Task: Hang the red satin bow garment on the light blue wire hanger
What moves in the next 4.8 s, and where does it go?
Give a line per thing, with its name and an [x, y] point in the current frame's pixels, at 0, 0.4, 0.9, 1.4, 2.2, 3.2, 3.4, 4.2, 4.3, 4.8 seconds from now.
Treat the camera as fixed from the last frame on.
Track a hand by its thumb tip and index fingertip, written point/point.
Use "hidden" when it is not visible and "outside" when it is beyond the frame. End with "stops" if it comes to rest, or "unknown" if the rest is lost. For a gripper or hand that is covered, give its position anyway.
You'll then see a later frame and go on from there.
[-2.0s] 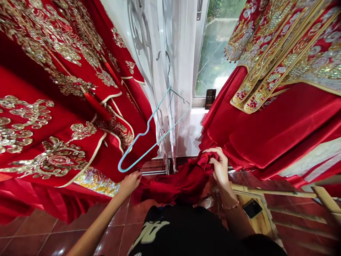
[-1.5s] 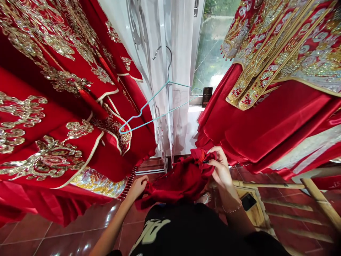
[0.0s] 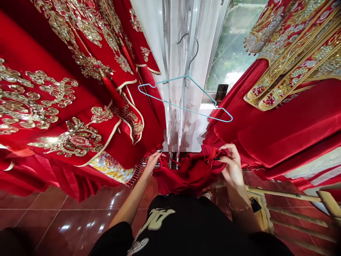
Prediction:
red satin bow garment: [186, 174] [187, 175] [187, 177] [189, 178] [187, 174] [191, 161] [192, 156] [178, 162] [173, 163] [167, 163]
left hand: [162, 154]/[163, 158] [157, 153]/[158, 157] [166, 154]/[165, 160] [181, 164]/[184, 165] [181, 154]/[178, 160] [153, 162]/[154, 153] [159, 161]/[157, 152] [128, 135]/[128, 129] [129, 130]/[128, 124] [123, 104]/[124, 102]
right hand: [218, 159]/[224, 150] [220, 161]/[227, 151] [219, 161]/[224, 154] [213, 161]/[219, 152] [211, 165]/[208, 155] [231, 110]/[234, 105] [224, 101]/[224, 98] [216, 108]/[219, 103] [213, 114]/[213, 107] [215, 105]/[227, 111]

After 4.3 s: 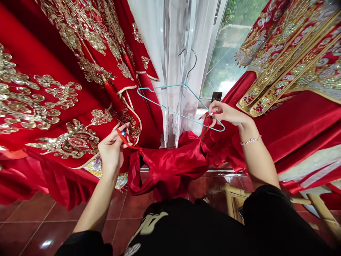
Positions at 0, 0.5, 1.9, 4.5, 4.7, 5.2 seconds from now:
red satin bow garment: [170, 165] [165, 166] [176, 166] [179, 156] [179, 155] [178, 152]
left hand: [128, 132]/[127, 127] [123, 107]/[124, 105] [146, 167]/[145, 166] [151, 112]/[155, 106] [150, 112]/[155, 104] [143, 136]/[146, 133]
right hand: [209, 119]/[208, 112] [210, 110]/[221, 116] [207, 152]/[206, 150] [222, 120]/[248, 84] [219, 116]/[226, 85] [225, 126]/[215, 119]

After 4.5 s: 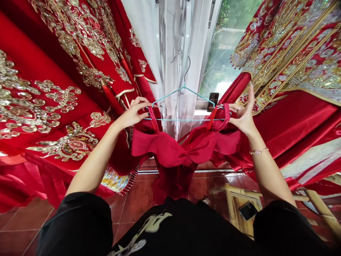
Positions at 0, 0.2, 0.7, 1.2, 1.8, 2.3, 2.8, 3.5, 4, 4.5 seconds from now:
red satin bow garment: [178, 156] [178, 155] [177, 152] [174, 151] [175, 150] [180, 151] [176, 156] [176, 156] [172, 153] [177, 155]
left hand: [150, 113]/[154, 108] [149, 114]/[153, 106] [142, 138]/[145, 135] [133, 124]/[124, 124] [174, 86]/[164, 89] [207, 113]/[212, 107] [197, 123]/[205, 118] [152, 112]/[147, 106] [137, 99]/[134, 91] [162, 114]/[164, 105]
right hand: [220, 120]/[243, 84] [216, 116]/[222, 86] [222, 126]/[212, 120] [224, 111]/[221, 113] [222, 114]/[217, 116] [230, 109]/[225, 113] [210, 100]/[203, 106] [195, 88]/[191, 79] [188, 91]/[187, 95] [187, 92]/[183, 94]

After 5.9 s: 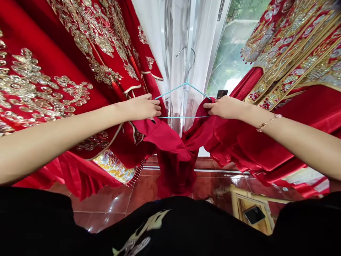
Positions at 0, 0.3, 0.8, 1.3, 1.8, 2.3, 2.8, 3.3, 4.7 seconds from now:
red satin bow garment: [180, 149] [180, 149] [180, 149] [185, 145] [186, 153] [182, 152] [183, 154] [182, 151] [175, 161]
light blue wire hanger: [186, 99] [185, 100] [185, 100] [185, 100] [186, 101] [184, 102] [185, 101] [188, 101] [194, 100]
right hand: [213, 111]/[211, 116] [219, 113]/[212, 121] [220, 116]/[213, 122] [238, 118]/[245, 121] [219, 114]/[220, 113] [210, 111]/[210, 110] [210, 109]/[209, 109] [223, 99]/[220, 99] [209, 112]/[209, 122]

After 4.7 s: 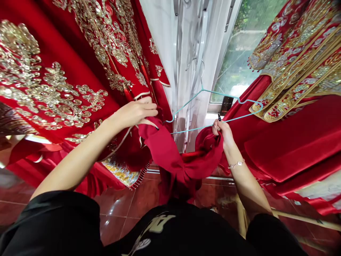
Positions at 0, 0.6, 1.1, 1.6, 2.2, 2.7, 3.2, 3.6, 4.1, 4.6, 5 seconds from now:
red satin bow garment: [181, 167] [175, 184] [173, 183] [174, 184] [193, 186] [199, 190] [198, 190] [174, 192] [174, 182] [182, 182] [186, 180]
light blue wire hanger: [202, 108] [194, 105] stops
left hand: [156, 127]/[149, 122] [149, 190]/[139, 199] [154, 221]/[157, 215] unknown
right hand: [216, 120]/[215, 129] [208, 123]/[205, 132] [205, 134]/[202, 129] [213, 151]/[216, 142] [221, 148]/[219, 139] [227, 151]/[222, 143] [230, 153]/[226, 147] [188, 180]/[185, 173] [210, 156]/[205, 165] [225, 153]/[217, 156] [227, 152]/[221, 162]

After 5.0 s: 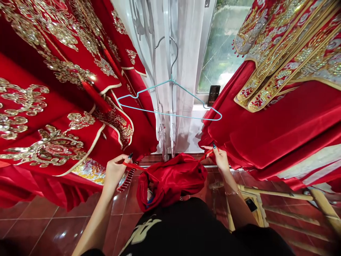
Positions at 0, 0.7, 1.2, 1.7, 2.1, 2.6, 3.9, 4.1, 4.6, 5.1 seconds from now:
red satin bow garment: [172, 180] [164, 177] [162, 168] [163, 162] [160, 161] [160, 160] [170, 163] [168, 162] [165, 164] [168, 162]
light blue wire hanger: [171, 97] [171, 97] [169, 100] [171, 101] [170, 102] [175, 103] [176, 102] stops
left hand: [131, 158]/[131, 163] [130, 152]/[132, 148] [114, 119]/[117, 121] [111, 105]/[113, 110] [100, 102]/[101, 107] [95, 97]/[96, 103] [132, 108]/[139, 105] [126, 115]/[131, 102] [139, 165]/[136, 170] [130, 156]/[127, 154]
right hand: [213, 145]/[207, 156] [214, 153]/[223, 134] [223, 132]/[248, 92] unknown

